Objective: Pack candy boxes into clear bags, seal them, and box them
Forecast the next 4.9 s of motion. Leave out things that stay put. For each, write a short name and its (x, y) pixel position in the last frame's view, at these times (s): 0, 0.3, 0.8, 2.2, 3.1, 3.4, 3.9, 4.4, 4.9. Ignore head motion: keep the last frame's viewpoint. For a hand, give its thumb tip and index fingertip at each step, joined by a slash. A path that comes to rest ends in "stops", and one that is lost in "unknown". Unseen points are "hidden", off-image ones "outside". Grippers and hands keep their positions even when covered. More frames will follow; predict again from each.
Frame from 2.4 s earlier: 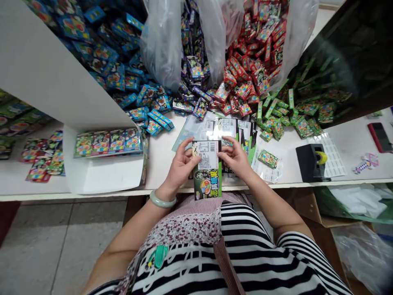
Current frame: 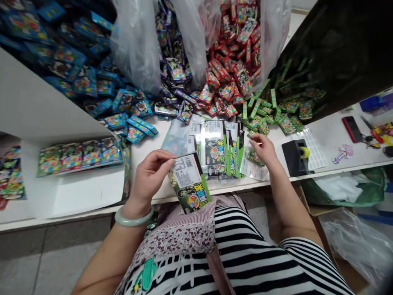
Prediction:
clear bag with green-black printed card: (190, 182) (191, 182) (195, 180) (193, 183) (193, 165) (193, 159) (191, 161) (189, 154) (182, 156)
green candy box: hidden hidden hidden hidden (244, 138) (228, 143) (213, 158) hidden hidden
left hand: (174, 160)/(172, 161) (176, 158)/(174, 158) (184, 158)/(180, 157) (190, 164)/(192, 156) (187, 173)/(179, 146) (189, 173)/(189, 145) (189, 175)/(180, 145) (189, 173)/(177, 144) (184, 173)/(170, 146)
right hand: (247, 143)/(245, 140) (254, 144)/(253, 144) (257, 138)/(259, 142) (194, 154)/(193, 153) (248, 143)/(249, 124) (230, 147)/(234, 129) (213, 158)/(210, 143) (218, 128)/(212, 130) (226, 109)/(228, 106)

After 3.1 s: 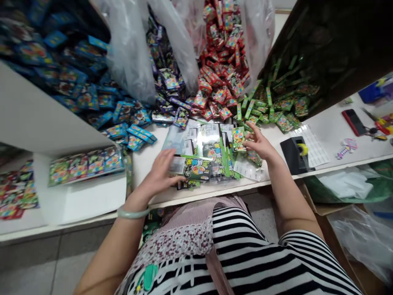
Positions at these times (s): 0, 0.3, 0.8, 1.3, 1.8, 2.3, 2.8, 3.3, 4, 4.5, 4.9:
clear bag with green-black printed card: (191, 168) (190, 162) (187, 164) (186, 158) (179, 160) (175, 163) (183, 165) (181, 163) (163, 164) (171, 161) (172, 165)
green candy box: (239, 138) (222, 144) (207, 160) hidden hidden hidden hidden hidden hidden hidden hidden
red candy box: hidden hidden hidden hidden (225, 115) (216, 146) (203, 160) (190, 156) hidden hidden hidden
purple candy box: (181, 118) (181, 118) (181, 118) (181, 118) (181, 118) (181, 118) (181, 118) (181, 118) (173, 113) (188, 143) (193, 155)
left hand: (185, 176)/(176, 151) (187, 176)/(185, 149) (186, 178)/(176, 149) (186, 176)/(174, 149) (182, 177)/(167, 151) (179, 179)/(163, 153) (184, 183)/(172, 153) (185, 181)/(171, 154) (171, 182)/(148, 156) (177, 179)/(155, 153) (179, 182)/(158, 155)
right hand: (243, 143)/(243, 125) (223, 148)/(227, 131) (207, 160)/(204, 146) (211, 131)/(207, 133) (220, 112)/(222, 109) (213, 146)/(215, 129) (211, 170)/(196, 153) (195, 168)/(188, 151) (176, 119)/(174, 114) (184, 144)/(187, 128) (187, 153)/(189, 143)

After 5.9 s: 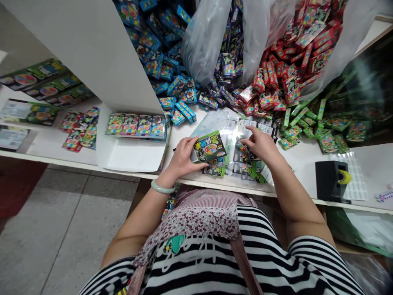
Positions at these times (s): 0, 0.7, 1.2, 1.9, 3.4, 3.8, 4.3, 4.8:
clear bag with green-black printed card: (209, 147) (216, 154) (215, 150) (195, 156) (214, 153) (218, 156) (225, 153) (228, 171)
purple candy box: (246, 149) (248, 156) (232, 144) hidden hidden hidden hidden hidden
blue candy box: (188, 110) (188, 110) (188, 110) (191, 108) (250, 151) (242, 155) (238, 147) (232, 150)
blue candy box: (184, 113) (184, 113) (184, 113) (185, 112) (199, 127) stops
left hand: (208, 165)/(200, 137) (212, 171)/(210, 140) (214, 168)/(208, 138) (197, 177)/(186, 144) (210, 171)/(207, 141) (213, 173)/(214, 142) (225, 169)/(217, 144) (224, 171)/(222, 145)
right hand: (244, 139)/(246, 129) (251, 168)/(241, 147) (230, 159)/(229, 136) (188, 117)/(191, 111) (253, 163)/(245, 142) (248, 165)/(233, 149) (238, 157)/(239, 146) (243, 156)/(245, 150)

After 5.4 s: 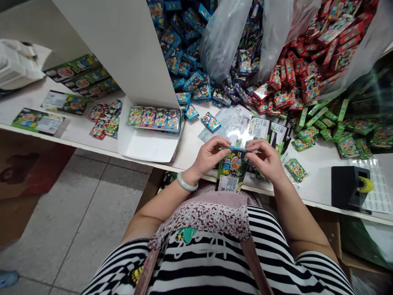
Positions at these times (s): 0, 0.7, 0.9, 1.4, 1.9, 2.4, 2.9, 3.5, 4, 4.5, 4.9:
clear bag with green-black printed card: (232, 169) (232, 170) (231, 171) (234, 169) (235, 169) (234, 170) (236, 170) (234, 171) (233, 168) (169, 125) (151, 117)
blue candy box: (237, 149) (236, 151) (235, 154) (238, 151) (239, 149) (237, 148) (240, 149) hidden hidden (131, 115) (170, 119)
left hand: (231, 150)/(229, 148) (232, 148)/(227, 150) (233, 151)/(227, 150) (232, 153)/(232, 153) (228, 151)/(228, 149) (228, 150)/(227, 148) (231, 150)/(230, 147) (232, 150)/(233, 151) (237, 149)/(232, 146) (155, 141)/(157, 123) (159, 127)/(164, 117)
right hand: (245, 153)/(247, 152) (242, 150)/(245, 151) (240, 152)/(245, 154) (245, 151)/(247, 154) (258, 150)/(254, 145) (292, 150)/(291, 146) (302, 146)/(303, 151) (237, 146)/(243, 150) (235, 145)/(241, 147) (243, 138)/(243, 135) (243, 150)/(244, 149)

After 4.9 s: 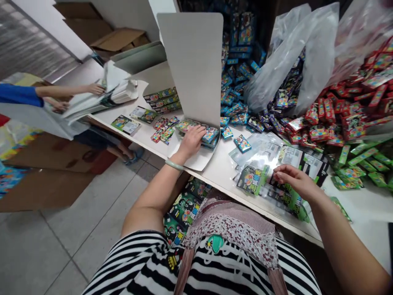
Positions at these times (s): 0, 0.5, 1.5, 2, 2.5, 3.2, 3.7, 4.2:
clear plastic sleeve: (244, 156) (244, 156) (262, 150) (274, 149) (267, 161) (279, 165) (276, 157) (286, 166)
green-black printed card: (253, 175) (253, 175) (253, 175) (255, 167) (247, 173) (262, 165) (256, 160) (268, 170)
left hand: (202, 140)/(206, 132) (258, 177)/(256, 159) (255, 173)/(253, 158) (252, 155)/(255, 152) (249, 164)/(256, 155) (253, 165)/(256, 156) (261, 159)/(258, 159) (267, 167)/(261, 169)
right hand: (275, 173)/(274, 172) (281, 163)/(280, 160) (273, 138)/(272, 131) (277, 143)/(275, 135) (267, 156)/(272, 153) (293, 167)/(275, 166) (280, 169)/(279, 167) (286, 170)/(278, 168)

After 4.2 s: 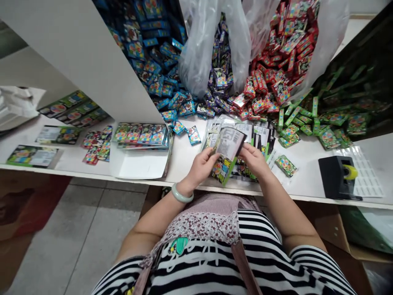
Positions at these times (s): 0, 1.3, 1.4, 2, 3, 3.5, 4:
clear plastic sleeve: (228, 147) (226, 167) (226, 168) (224, 172) (220, 180) (223, 178) (213, 154)
green-black printed card: (227, 154) (226, 172) (226, 173) (224, 178) (222, 182) (223, 179) (213, 156)
left hand: (219, 152)/(217, 156) (222, 162)/(218, 140) (221, 162)/(217, 142) (213, 153)/(214, 154) (216, 152)/(213, 153) (216, 158)/(217, 156) (205, 140)/(202, 136)
right hand: (235, 149)/(231, 149) (239, 162)/(247, 143) (237, 159)/(243, 143) (234, 153)/(236, 156) (226, 152)/(232, 153) (231, 155)/(231, 156) (271, 153)/(269, 147)

